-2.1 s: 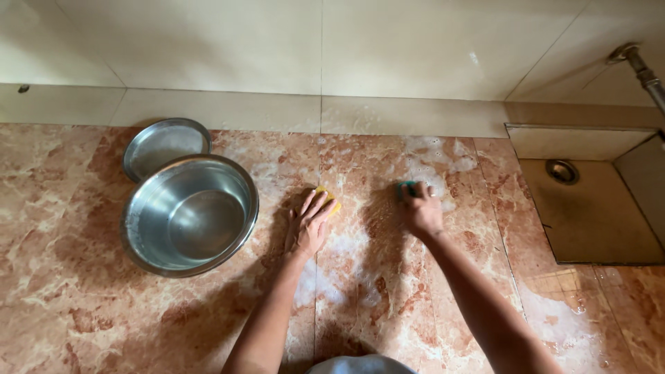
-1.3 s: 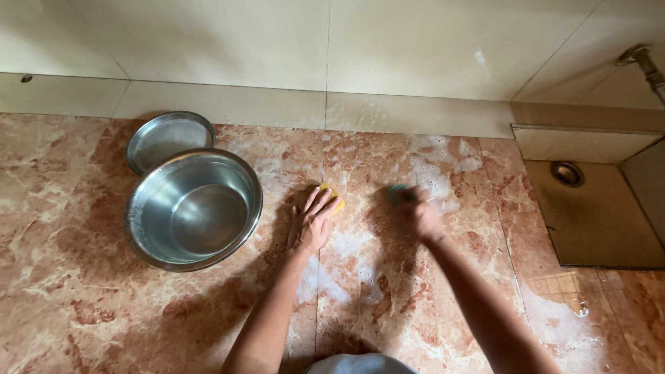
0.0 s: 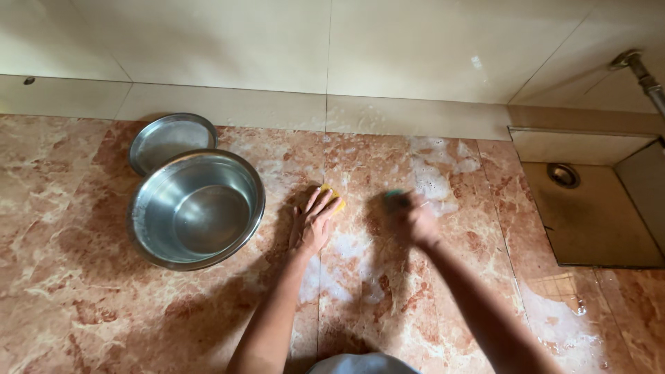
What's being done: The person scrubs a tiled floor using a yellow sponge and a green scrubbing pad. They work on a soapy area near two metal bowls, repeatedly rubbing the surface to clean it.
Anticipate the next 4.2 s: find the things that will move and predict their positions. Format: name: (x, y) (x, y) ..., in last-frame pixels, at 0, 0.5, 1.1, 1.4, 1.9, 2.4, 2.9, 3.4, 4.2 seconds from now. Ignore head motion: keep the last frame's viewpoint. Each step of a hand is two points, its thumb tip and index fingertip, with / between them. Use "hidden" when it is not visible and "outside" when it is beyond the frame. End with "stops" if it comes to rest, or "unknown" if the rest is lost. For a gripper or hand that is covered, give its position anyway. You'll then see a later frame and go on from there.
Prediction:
green scrubbing pad: (395, 198) (410, 190) (368, 217) (392, 198) (375, 212) (360, 224) (366, 211) (381, 211) (381, 223)
right hand: (393, 214)/(395, 212) (398, 208)/(396, 195) (391, 224)/(381, 209) (392, 211)/(385, 197) (386, 207)/(379, 203) (382, 219)/(374, 211) (378, 211)/(374, 204) (390, 215)/(393, 216) (386, 229)/(386, 214)

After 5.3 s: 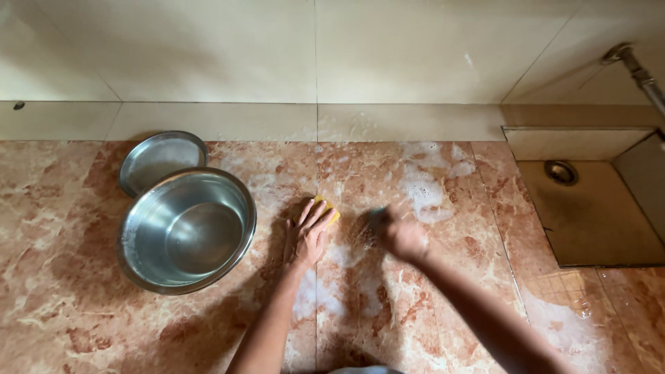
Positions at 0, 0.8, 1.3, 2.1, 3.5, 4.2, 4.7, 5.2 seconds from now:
green scrubbing pad: (378, 217) (407, 202) (378, 202) (398, 212) (360, 215) (415, 198) (397, 211) (377, 222)
right hand: (385, 227)/(383, 216) (402, 214)/(396, 213) (381, 220)/(376, 210) (402, 228)/(404, 223) (374, 220)/(362, 210) (417, 215)/(414, 214) (396, 232)/(388, 209) (386, 236)/(381, 224)

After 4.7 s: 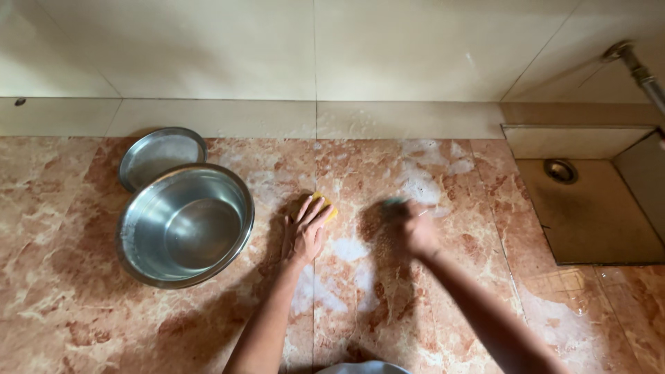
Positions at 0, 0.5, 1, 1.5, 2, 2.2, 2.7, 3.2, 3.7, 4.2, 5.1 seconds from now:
green scrubbing pad: (394, 207) (374, 218) (363, 234) (373, 222) (383, 215) (391, 203) (376, 215) (370, 233) (373, 233) (376, 223) (386, 212)
right hand: (392, 228)/(385, 206) (383, 232)/(378, 220) (371, 244)/(363, 229) (385, 234)/(380, 232) (388, 231)/(383, 216) (394, 223)/(386, 208) (384, 230)/(373, 212) (385, 244)/(375, 225) (388, 245)/(375, 232) (384, 237)/(375, 224) (385, 227)/(378, 212)

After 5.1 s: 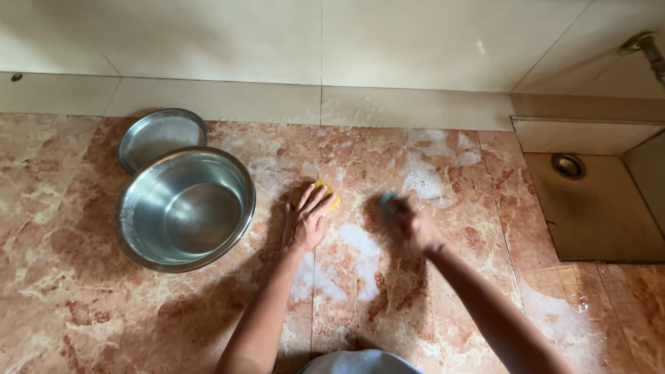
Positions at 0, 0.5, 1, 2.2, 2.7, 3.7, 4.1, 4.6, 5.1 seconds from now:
yellow sponge: (325, 194) (326, 195) (326, 195) (334, 195) (318, 187) (345, 200) (192, 185) (275, 190) (341, 225)
green scrubbing pad: (389, 203) (408, 188) (406, 186) (397, 193) (397, 196) (387, 198) (298, 193) (297, 203) (382, 184)
left hand: (322, 215)/(333, 196) (322, 215)/(333, 196) (323, 215)/(334, 195) (332, 210)/(341, 202) (325, 191)/(324, 182) (338, 208)/(348, 185) (191, 192)/(187, 173) (265, 177)/(281, 173) (331, 228)/(345, 214)
right hand: (388, 218)/(381, 203) (396, 209)/(391, 192) (398, 204)/(392, 185) (391, 209)/(393, 188) (390, 211)/(392, 189) (377, 211)/(376, 190) (297, 212)/(288, 189) (297, 211)/(296, 203) (376, 194)/(367, 183)

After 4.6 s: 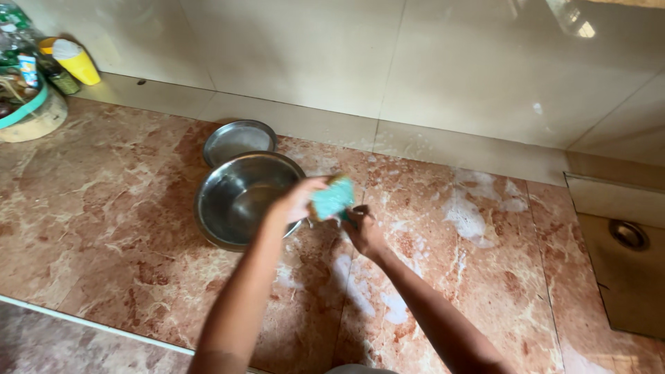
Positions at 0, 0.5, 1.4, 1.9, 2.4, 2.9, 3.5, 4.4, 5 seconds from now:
yellow sponge: (331, 198) (382, 245) (377, 213) (387, 227) (354, 207) (359, 214) (390, 226) (394, 226) (370, 189)
green scrubbing pad: (347, 215) (428, 213) (437, 211) (441, 219) (424, 210) (440, 206) (442, 208) (443, 207) (422, 218)
left hand: (326, 185)/(339, 185) (373, 246)/(388, 235) (371, 226)/(385, 211) (373, 222)/(386, 213) (349, 224)/(360, 205) (360, 231)/(372, 216) (380, 226)/(391, 219) (389, 227)/(390, 213) (375, 191)/(376, 183)
right hand: (346, 222)/(346, 215) (421, 221)/(414, 209) (423, 233)/(421, 216) (437, 231)/(434, 215) (421, 234)/(413, 215) (432, 220)/(432, 206) (436, 221)/(438, 203) (435, 222)/(438, 204) (420, 231)/(418, 213)

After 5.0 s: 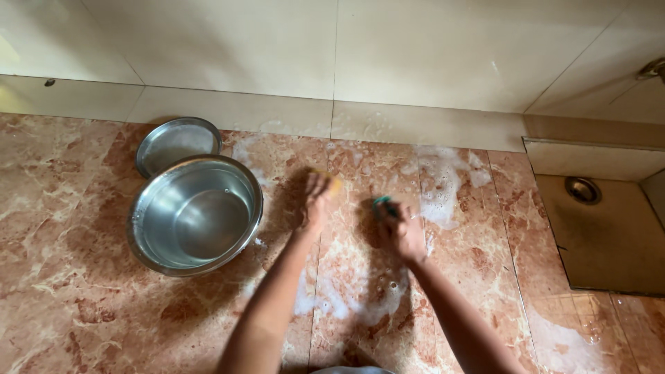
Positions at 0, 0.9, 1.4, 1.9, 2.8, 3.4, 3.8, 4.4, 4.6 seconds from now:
yellow sponge: (327, 183) (332, 192) (315, 184) (316, 188) (316, 184) (354, 206) (335, 185) (358, 225) (325, 188)
left hand: (333, 184)/(333, 175) (332, 199)/(331, 186) (319, 199)/(329, 182) (329, 207)/(331, 178) (328, 199)/(329, 176) (343, 209)/(350, 195) (340, 194)/(344, 180) (349, 224)/(361, 217) (326, 196)/(334, 183)

